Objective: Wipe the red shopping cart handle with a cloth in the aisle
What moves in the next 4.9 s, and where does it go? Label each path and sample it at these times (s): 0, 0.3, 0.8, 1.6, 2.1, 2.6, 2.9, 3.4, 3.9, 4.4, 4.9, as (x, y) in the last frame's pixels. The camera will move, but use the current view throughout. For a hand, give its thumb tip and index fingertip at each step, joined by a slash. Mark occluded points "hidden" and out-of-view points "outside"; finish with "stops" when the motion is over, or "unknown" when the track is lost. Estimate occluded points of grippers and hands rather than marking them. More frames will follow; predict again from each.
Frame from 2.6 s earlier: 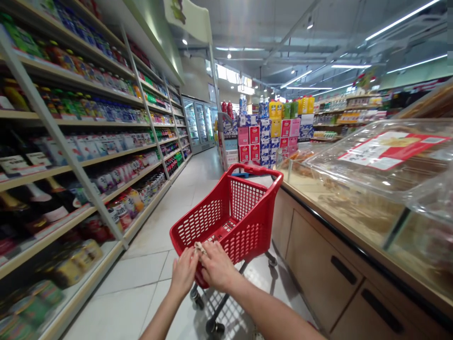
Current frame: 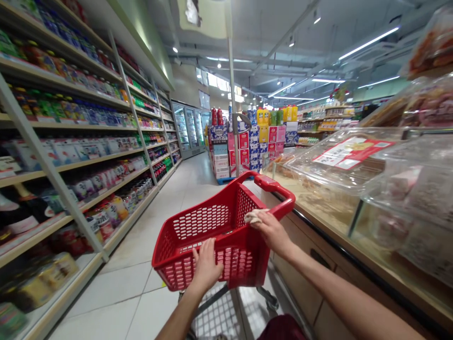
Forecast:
red shopping cart: (217, 236) (220, 242) (221, 247) (224, 249) (224, 250) (223, 250) (223, 249) (221, 255) (225, 254) (221, 256) (220, 258)
crumpled beige cloth: (253, 217) (285, 199) (279, 211) (285, 219) (280, 241) (276, 261) (265, 230) (253, 249) (237, 272) (171, 305) (185, 315)
left hand: (215, 263)/(215, 239) (216, 270)/(216, 244) (219, 274)/(219, 247) (219, 277)/(219, 250) (220, 280)/(219, 250) (220, 281)/(218, 252) (220, 287)/(219, 253) (217, 294)/(218, 257) (179, 308)/(183, 271) outside/(152, 291) (138, 337)/(152, 291)
right hand: (260, 224)/(253, 222) (284, 209)/(278, 203) (282, 223)/(272, 216) (287, 236)/(276, 230) (286, 251)/(276, 245) (282, 265)/(272, 263) (273, 243)/(262, 234) (257, 258)/(247, 250) (236, 284)/(226, 275) (167, 321)/(160, 314) (186, 318)/(174, 313)

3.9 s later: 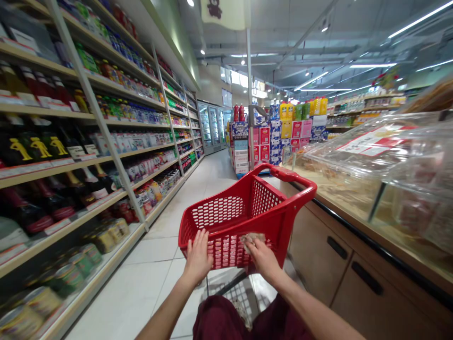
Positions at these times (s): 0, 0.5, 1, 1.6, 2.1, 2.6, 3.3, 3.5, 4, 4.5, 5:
crumpled beige cloth: (252, 240) (199, 255) (210, 263) (220, 235) (233, 229) (243, 231) (256, 228) (261, 225) (272, 232) (278, 237) (283, 229)
left hand: (206, 256)/(209, 233) (175, 270)/(186, 243) (178, 268)/(186, 243) (202, 257)/(210, 233) (213, 257)/(221, 231) (223, 253)/(230, 228) (235, 248)/(240, 224) (240, 246)/(244, 222) (245, 243)/(250, 220) (248, 242)/(251, 219) (254, 236)/(255, 214)
right hand: (250, 248)/(242, 241) (196, 265)/(191, 259) (210, 265)/(202, 260) (224, 247)/(219, 238) (237, 239)/(230, 230) (247, 240)/(241, 233) (262, 234)/(254, 227) (267, 232)/(260, 225) (277, 235)/(269, 230) (286, 238)/(276, 232) (291, 233)/(281, 225)

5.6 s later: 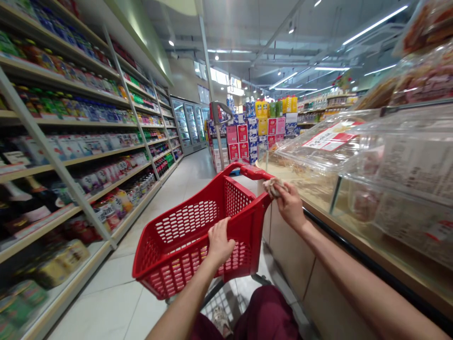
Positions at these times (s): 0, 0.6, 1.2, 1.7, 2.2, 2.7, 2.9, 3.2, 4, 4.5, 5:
red shopping cart: (205, 232) (203, 244) (204, 246) (204, 246) (206, 245) (205, 241) (206, 241) (208, 240) stops
crumpled beige cloth: (273, 187) (280, 187) (251, 209) (242, 219) (239, 216) (243, 209) (240, 218) (246, 205) (228, 226) (227, 226) (239, 214)
left hand: (229, 241)/(229, 219) (226, 257)/(230, 232) (227, 257)/(229, 230) (225, 260)/(228, 231) (218, 264)/(223, 233) (202, 272)/(210, 238) (204, 272)/(210, 239) (204, 273)/(211, 239) (208, 274)/(213, 240) stops
right hand: (280, 198)/(274, 187) (283, 191)/(275, 188) (258, 211)/(249, 208) (245, 221)/(238, 218) (245, 217)/(239, 214) (247, 215)/(239, 209) (243, 220)/(236, 215) (247, 213)/(241, 207) (231, 230)/(224, 225) (230, 231)/(224, 225) (242, 220)/(233, 214)

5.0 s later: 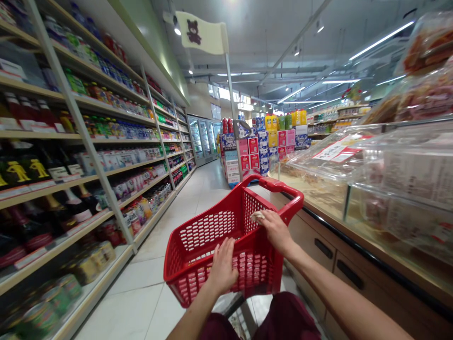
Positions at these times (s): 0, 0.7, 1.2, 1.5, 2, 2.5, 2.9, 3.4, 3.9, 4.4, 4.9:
crumpled beige cloth: (257, 217) (239, 235) (236, 243) (241, 232) (225, 241) (193, 264) (183, 286) (196, 263) (214, 250) (227, 250) (244, 255)
left hand: (231, 272)/(233, 242) (231, 272)/(234, 241) (231, 270)/(233, 240) (201, 278)/(204, 251) (184, 289)/(190, 260) (167, 291)/(174, 267) (166, 294)/(175, 270) (171, 290)/(176, 260) (194, 277)/(200, 248) (212, 269)/(217, 243) (222, 265)/(226, 239)
right hand: (260, 223)/(251, 218) (239, 242)/(233, 237) (244, 241)/(235, 236) (249, 233)/(240, 229) (230, 241)/(222, 237) (191, 270)/(189, 263) (187, 287)/(184, 282) (202, 269)/(198, 263) (221, 257)/(216, 250) (233, 253)/(228, 248) (246, 257)/(240, 253)

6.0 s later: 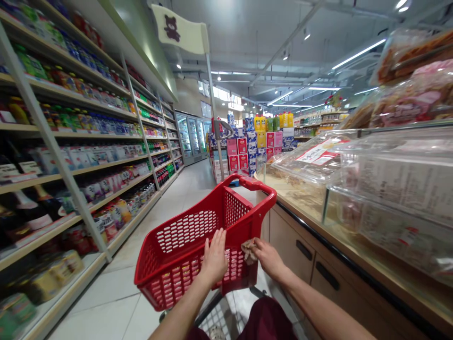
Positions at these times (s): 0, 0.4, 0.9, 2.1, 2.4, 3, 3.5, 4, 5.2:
crumpled beige cloth: (249, 250) (255, 251) (259, 201) (264, 195) (238, 217) (257, 201) (237, 217) (231, 229) (257, 209)
left hand: (221, 258)/(225, 231) (220, 260)/(224, 232) (222, 261)/(224, 232) (219, 266)/(225, 235) (219, 267)/(225, 236) (221, 268)/(226, 237) (221, 267)/(225, 236) (220, 270)/(226, 237) (223, 273)/(228, 239)
right hand: (253, 243)/(248, 241) (261, 247)/(252, 247) (256, 199)/(259, 203) (264, 201)/(258, 197) (243, 220)/(236, 219) (258, 208)/(253, 200) (247, 226)/(236, 216) (236, 227)/(230, 225) (262, 212)/(257, 210)

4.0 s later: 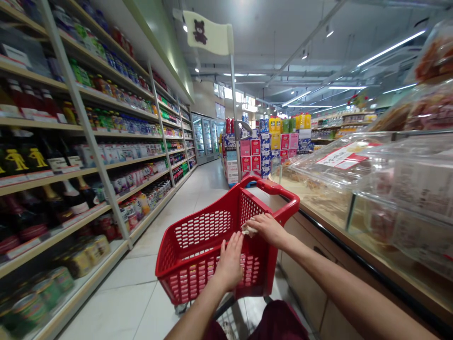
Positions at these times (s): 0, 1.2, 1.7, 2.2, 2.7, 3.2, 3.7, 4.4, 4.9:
red shopping cart: (222, 241) (225, 242) (222, 240) (221, 240) (221, 240) (223, 239) (224, 237) (231, 234) (236, 231)
crumpled beige cloth: (248, 229) (274, 211) (276, 204) (276, 202) (268, 207) (247, 222) (247, 222) (235, 230) (239, 230)
left hand: (237, 267)/(242, 236) (239, 270)/(244, 238) (237, 265)/(242, 235) (237, 266)/(242, 235) (238, 263)/(241, 234) (220, 269)/(221, 240) (209, 273)/(214, 243) unknown
right hand: (252, 227)/(246, 225) (279, 215)/(274, 212) (276, 212)/(272, 205) (275, 208)/(271, 203) (270, 212)/(265, 207) (251, 222)/(247, 218) (249, 223)/(246, 220) (239, 231)/(237, 232) (248, 236)/(238, 231)

